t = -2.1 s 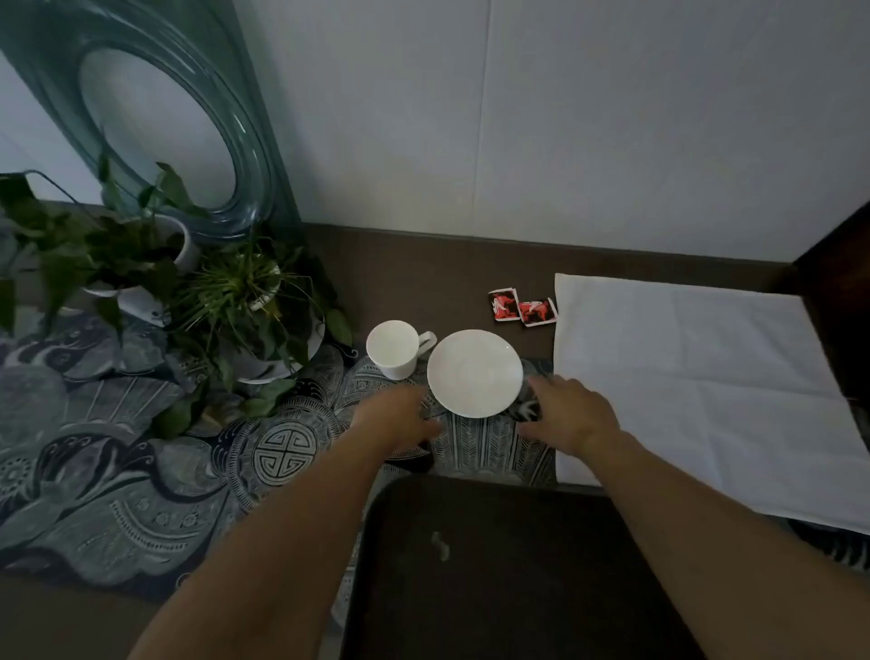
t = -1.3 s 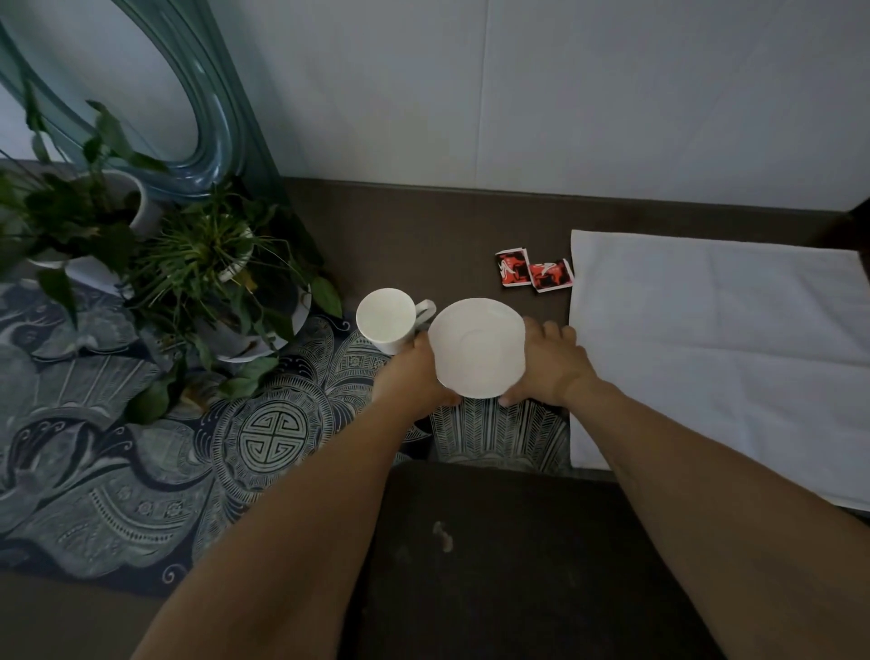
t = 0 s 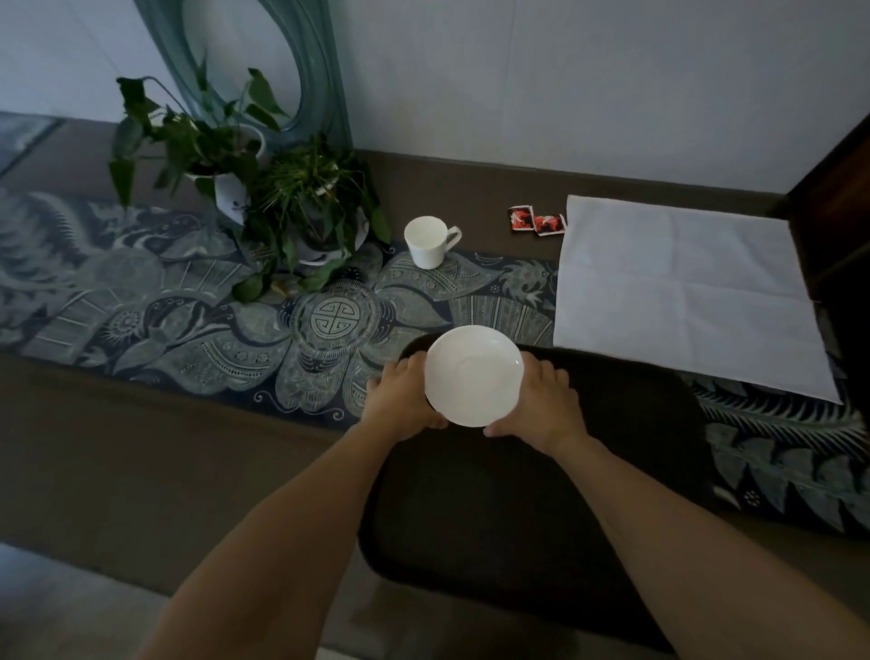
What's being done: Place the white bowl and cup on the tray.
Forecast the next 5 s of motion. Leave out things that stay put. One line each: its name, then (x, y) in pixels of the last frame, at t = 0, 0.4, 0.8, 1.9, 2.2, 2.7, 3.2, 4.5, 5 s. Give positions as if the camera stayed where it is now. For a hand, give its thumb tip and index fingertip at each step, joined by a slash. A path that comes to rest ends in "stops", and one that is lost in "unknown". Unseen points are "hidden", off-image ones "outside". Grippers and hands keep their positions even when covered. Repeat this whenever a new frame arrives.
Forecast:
shallow white saucer bowl: (473, 376) (458, 390) stops
white cup with handle: (427, 241) (427, 241) (427, 241) (427, 241) (427, 241) (427, 241) (427, 241) (437, 222) (459, 267)
left hand: (446, 425)/(427, 358) (430, 436)/(414, 369) (428, 436)/(416, 377) (401, 380)/(395, 366) (383, 345)/(381, 332) (380, 290)/(377, 286) (405, 273)/(397, 246) (430, 257)/(426, 213) (452, 311)/(450, 252)
right hand: (486, 436)/(519, 361) (468, 448)/(504, 377) (465, 447)/(503, 379) (503, 377)/(504, 361) (479, 337)/(487, 336) (466, 283)/(470, 288) (458, 257)/(466, 239) (471, 227)/(472, 229) (500, 279)/(499, 276)

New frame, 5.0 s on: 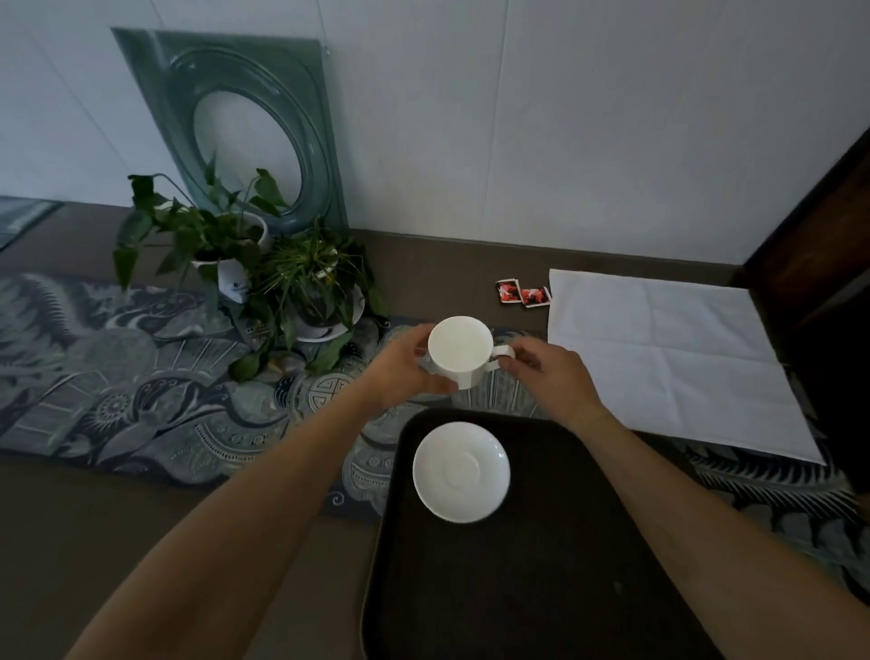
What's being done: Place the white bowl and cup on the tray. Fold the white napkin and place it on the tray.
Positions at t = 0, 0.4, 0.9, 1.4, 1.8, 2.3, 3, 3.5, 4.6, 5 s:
white cup with handle: (461, 351) (457, 416) (457, 453) (462, 461) (463, 459) (455, 453) stops
left hand: (455, 394)/(451, 337) (442, 453)/(438, 396) (438, 478)/(448, 423) (441, 480)/(455, 428) (440, 480)/(450, 427) (426, 460)/(426, 433) (583, 464)/(573, 434) (600, 470)/(589, 446) (561, 409)/(569, 397) (567, 396)/(573, 385)
right hand: (500, 361)/(498, 357) (489, 445)/(491, 445) (475, 494)/(479, 486) (474, 507)/(482, 496) (472, 508)/(480, 491) (533, 507)/(536, 492) (735, 501)/(723, 486) (788, 490)/(772, 483) (793, 455)/(758, 429) (796, 435)/(799, 434)

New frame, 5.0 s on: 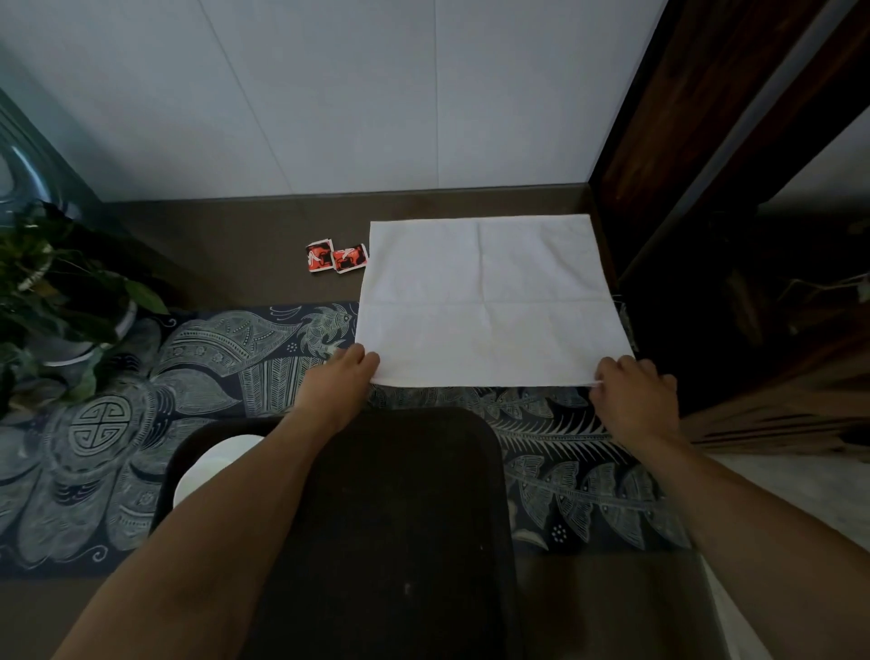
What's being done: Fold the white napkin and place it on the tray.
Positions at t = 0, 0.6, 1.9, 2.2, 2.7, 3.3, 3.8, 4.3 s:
white cloth napkin: (485, 302) (490, 357) (483, 346) stops
left hand: (360, 383)/(367, 368) (333, 438)/(333, 432) (354, 291)/(357, 300) (361, 291)/(359, 301) (379, 297)/(358, 286) (481, 354)/(476, 320) (389, 348)/(374, 313) (380, 338)/(346, 320)
right hand: (601, 384)/(607, 381) (652, 442)/(649, 444) (598, 287)/(600, 291) (594, 292)/(604, 297) (580, 294)/(596, 275) (481, 363)/(501, 333) (564, 357)/(599, 331) (566, 363)/(593, 329)

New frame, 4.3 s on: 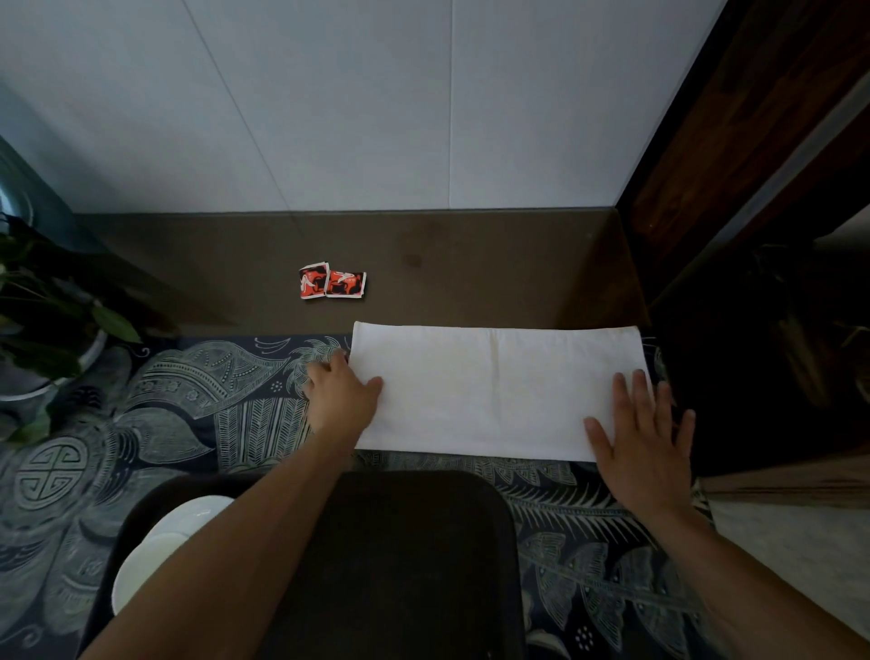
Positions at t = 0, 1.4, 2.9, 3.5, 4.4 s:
white cloth napkin: (496, 391) (576, 395) stops
left hand: (377, 379)/(339, 356) (630, 332)/(622, 329) (544, 378)/(542, 357) (557, 382)/(532, 340) (521, 351)/(501, 317)
right hand: (593, 421)/(625, 380) (628, 476)/(663, 439) (618, 410)/(623, 377) (568, 375)/(581, 336) (615, 356)/(625, 320)

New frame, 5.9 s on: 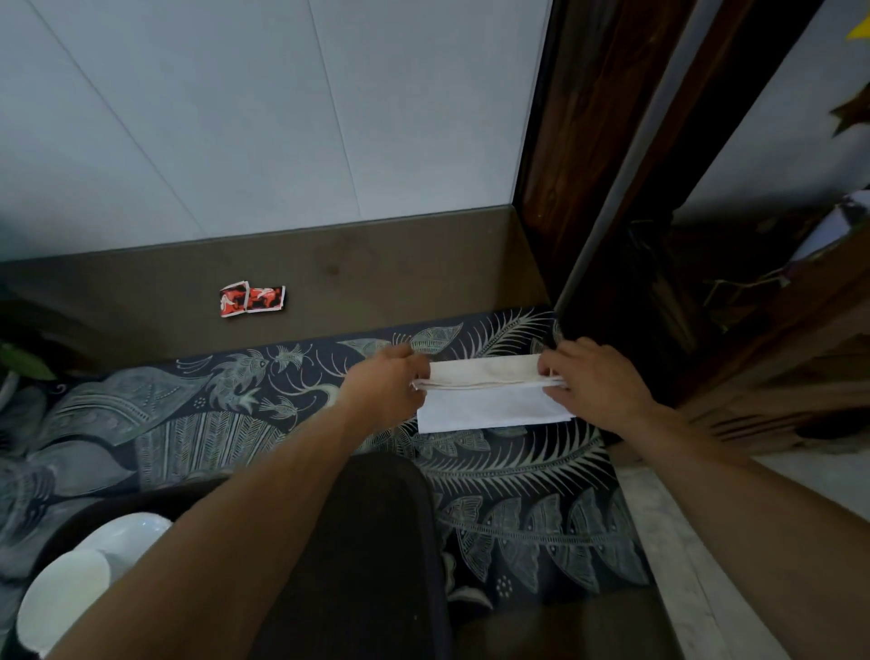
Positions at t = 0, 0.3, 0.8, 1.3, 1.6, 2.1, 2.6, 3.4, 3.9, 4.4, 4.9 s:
white cloth napkin: (491, 392) (489, 395) (488, 395) (487, 396) (490, 395) (490, 395) (491, 396) (451, 409) (305, 602) outside outside
left hand: (421, 387)/(424, 377) (423, 413)/(425, 398) (426, 428)/(422, 411) (460, 381)/(449, 376) (483, 383)/(475, 348) (468, 394)/(442, 353) (445, 403)/(425, 362) (361, 405)/(360, 385) (189, 612)/(198, 581) outside outside
right hand: (545, 389)/(544, 374) (545, 414)/(550, 401) (546, 426)/(555, 412) (518, 384)/(518, 376) (483, 396)/(484, 354) (515, 394)/(535, 348) (533, 393)/(537, 351) (517, 386)/(521, 368) (411, 571)/(406, 529) outside outside

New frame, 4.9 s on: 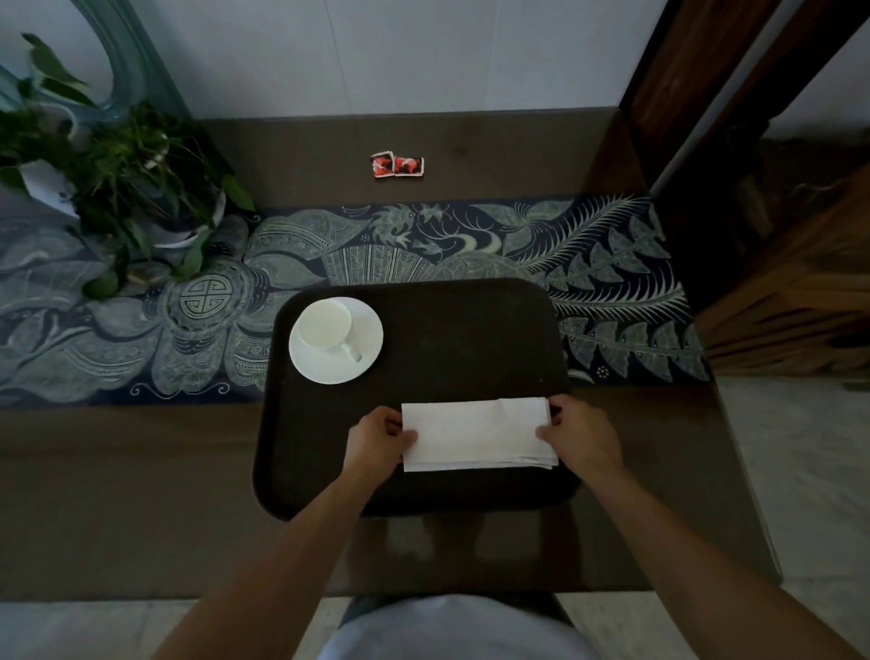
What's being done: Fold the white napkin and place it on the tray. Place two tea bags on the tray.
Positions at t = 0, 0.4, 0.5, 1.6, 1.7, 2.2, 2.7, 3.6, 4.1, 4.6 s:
white cloth napkin: (477, 434) (478, 435) (477, 434) (475, 399) stops
red and black tea bag packet: (383, 165) (383, 165) (383, 165) (383, 165) (383, 165) (383, 165) (383, 165) (379, 167) (376, 195) (437, 264)
red and black tea bag packet: (409, 166) (409, 166) (409, 166) (409, 166) (409, 166) (409, 166) (409, 166) (418, 177) (437, 206) (475, 290)
left hand: (413, 432)/(405, 423) (410, 430)/(399, 428) (411, 429)/(396, 429) (347, 243)/(346, 238) (342, 239)/(341, 235) (346, 210)/(346, 209) (376, 172)/(366, 159) (369, 164)/(370, 158) (376, 199)/(376, 193) (435, 266)/(427, 252)
right hand: (539, 427)/(544, 406) (543, 420)/(542, 396) (543, 418)/(541, 399) (438, 245)/(443, 247) (435, 236)/(440, 239) (437, 195)/(441, 199) (411, 166)/(415, 155) (420, 174)/(423, 165) (439, 214)/(446, 202) (477, 295)/(480, 285)

